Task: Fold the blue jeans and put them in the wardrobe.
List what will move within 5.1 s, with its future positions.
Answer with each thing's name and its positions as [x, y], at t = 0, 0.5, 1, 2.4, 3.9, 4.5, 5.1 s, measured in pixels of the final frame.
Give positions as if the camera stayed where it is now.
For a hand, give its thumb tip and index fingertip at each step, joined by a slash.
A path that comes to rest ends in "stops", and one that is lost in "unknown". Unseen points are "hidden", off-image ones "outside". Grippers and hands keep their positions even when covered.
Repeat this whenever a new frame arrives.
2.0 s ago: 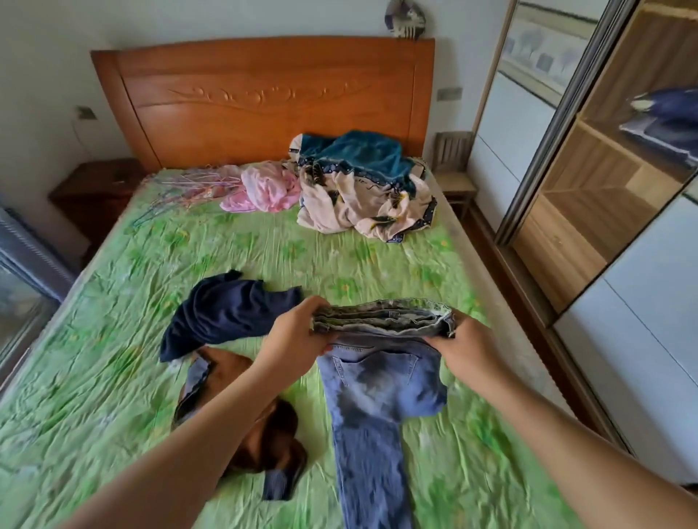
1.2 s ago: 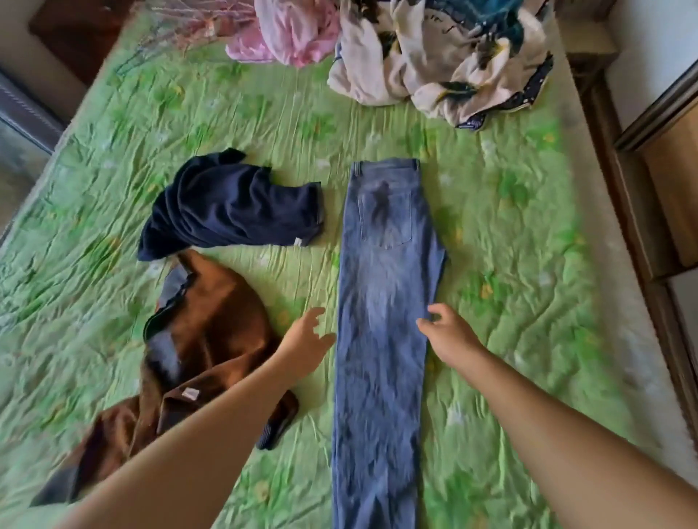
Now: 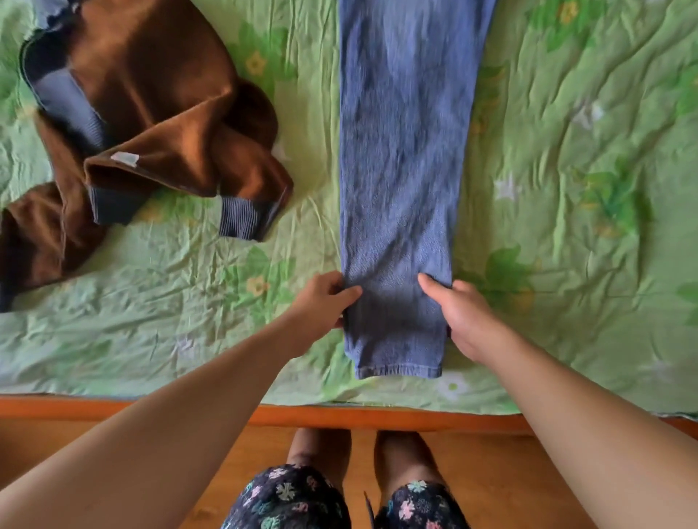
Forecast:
blue jeans: [404, 131] [411, 133] [420, 44] [423, 171] [425, 134] [430, 184] [428, 159]
left hand: [357, 290]/[354, 298] [360, 321]/[342, 269] [339, 243]/[359, 224] [368, 318]/[372, 319] [364, 262]/[367, 264] [380, 240]/[372, 252] [378, 35]/[374, 40]
right hand: [414, 275]/[413, 284] [435, 304]/[444, 262] [472, 246]/[440, 229] [432, 317]/[436, 313] [437, 266]/[446, 273] [438, 235]/[443, 240] [436, 35]/[438, 40]

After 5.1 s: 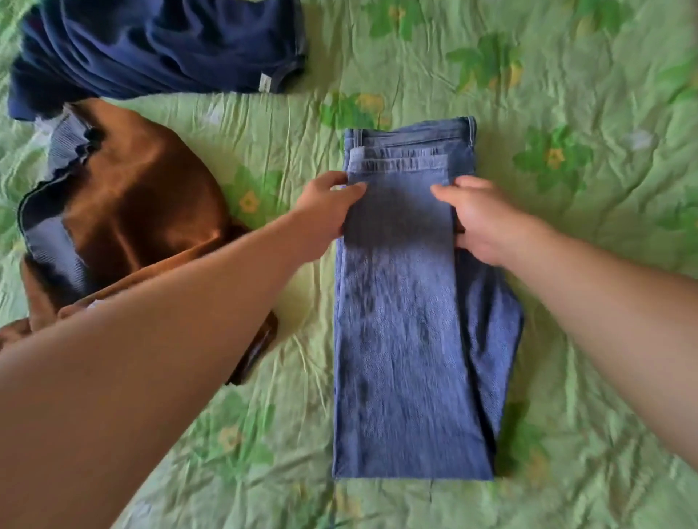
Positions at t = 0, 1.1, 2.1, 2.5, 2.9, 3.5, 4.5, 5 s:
blue jeans: [420, 305] [421, 333] [424, 354] [422, 339] [418, 341] [424, 344] [427, 308] [420, 252]
left hand: [366, 189]/[362, 190] [360, 459]/[364, 464] [366, 221]/[363, 229] [384, 228]/[374, 182] [384, 268]/[380, 224] [366, 498]/[363, 438] [349, 326]/[349, 314] [353, 252]/[359, 252]
right hand: [423, 190]/[425, 195] [449, 474]/[449, 466] [428, 223]/[431, 212] [411, 233]/[417, 192] [410, 287]/[417, 237] [455, 511]/[452, 446] [508, 356]/[503, 347] [467, 262]/[475, 273]

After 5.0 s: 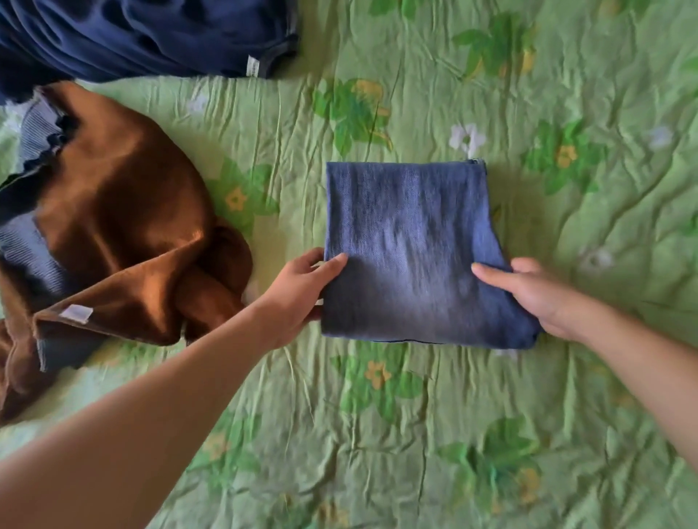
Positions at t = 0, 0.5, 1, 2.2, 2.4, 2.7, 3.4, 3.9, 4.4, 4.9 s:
blue jeans: [417, 256] [415, 260] [410, 261] [466, 335] [467, 332] [456, 318] [448, 296] [449, 302] [537, 404] hidden
left hand: [344, 256]/[352, 256] [345, 264]/[315, 224] [384, 236]/[370, 184] [373, 459]/[388, 392] [381, 408]/[383, 365] [424, 326]/[413, 272] [429, 267]/[424, 216] [407, 288]/[399, 241] [430, 389]/[476, 293] unknown
right hand: [466, 269]/[474, 279] [481, 264]/[500, 244] [400, 229]/[416, 178] [507, 462]/[492, 410] [485, 432]/[496, 386] [449, 327]/[471, 273] [451, 260]/[482, 215] [487, 294]/[513, 265] [589, 424]/[607, 345] unknown

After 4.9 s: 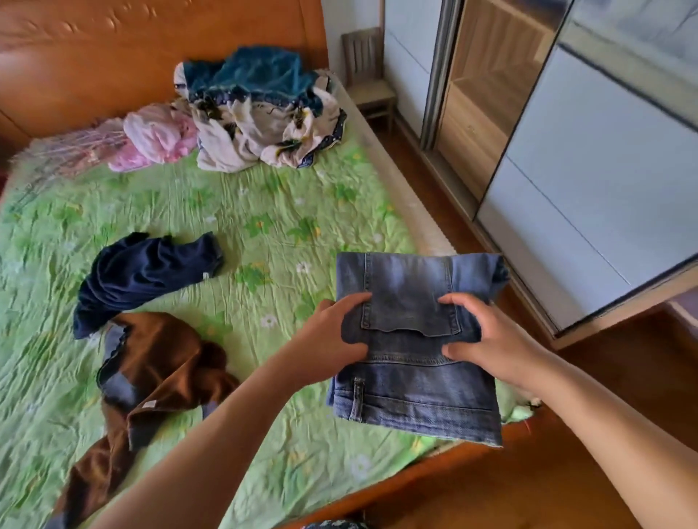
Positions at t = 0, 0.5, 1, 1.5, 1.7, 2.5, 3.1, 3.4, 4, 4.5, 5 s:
blue jeans: [414, 344] outside outside outside outside [561, 43] outside outside outside outside outside
left hand: [363, 346]/[371, 290] outside outside outside outside/[695, 137] [532, 45]/[515, 20] outside outside outside outside outside
right hand: [444, 353]/[437, 304] outside outside outside outside [576, 35]/[562, 12] outside outside outside outside outside

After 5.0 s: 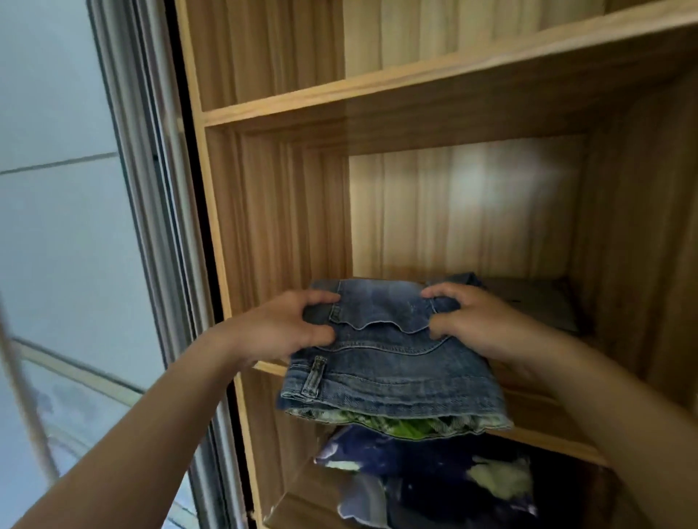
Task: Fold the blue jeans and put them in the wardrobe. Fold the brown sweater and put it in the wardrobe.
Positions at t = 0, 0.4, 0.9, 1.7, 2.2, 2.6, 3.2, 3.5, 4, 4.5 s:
blue jeans: [390, 354] [424, 342] [491, 280] [503, 294] [493, 289] [498, 291] [498, 291] [498, 291] hidden hidden
left hand: [334, 337]/[343, 300] [380, 323]/[392, 292] [448, 268]/[452, 249] [485, 278]/[475, 272] [459, 285]/[453, 282] [403, 336]/[403, 331] outside/[416, 515] outside unknown
right hand: [424, 327]/[414, 292] [458, 328]/[456, 296] [535, 269]/[522, 250] [511, 281]/[528, 280] [515, 297]/[532, 296] [479, 343]/[494, 353] outside outside unknown

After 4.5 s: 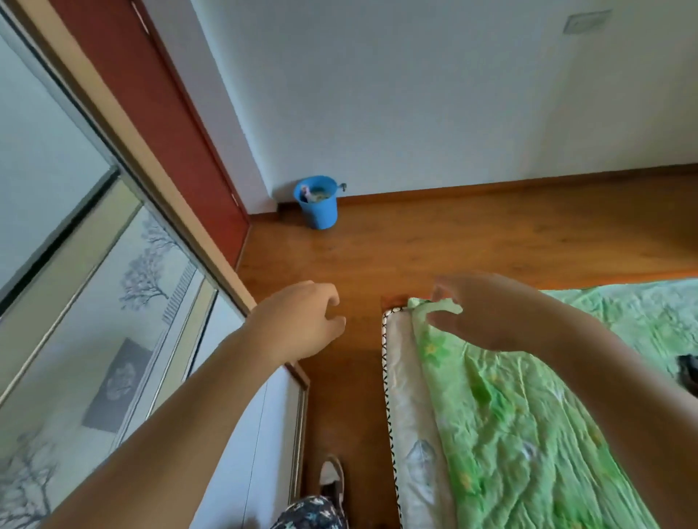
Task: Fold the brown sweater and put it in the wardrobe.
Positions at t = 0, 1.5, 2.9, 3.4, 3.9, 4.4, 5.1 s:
left hand: [348, 313]/[341, 297] [418, 98]/[426, 97] outside outside outside outside outside
right hand: [423, 314]/[429, 299] [448, 108]/[460, 113] outside outside outside outside outside

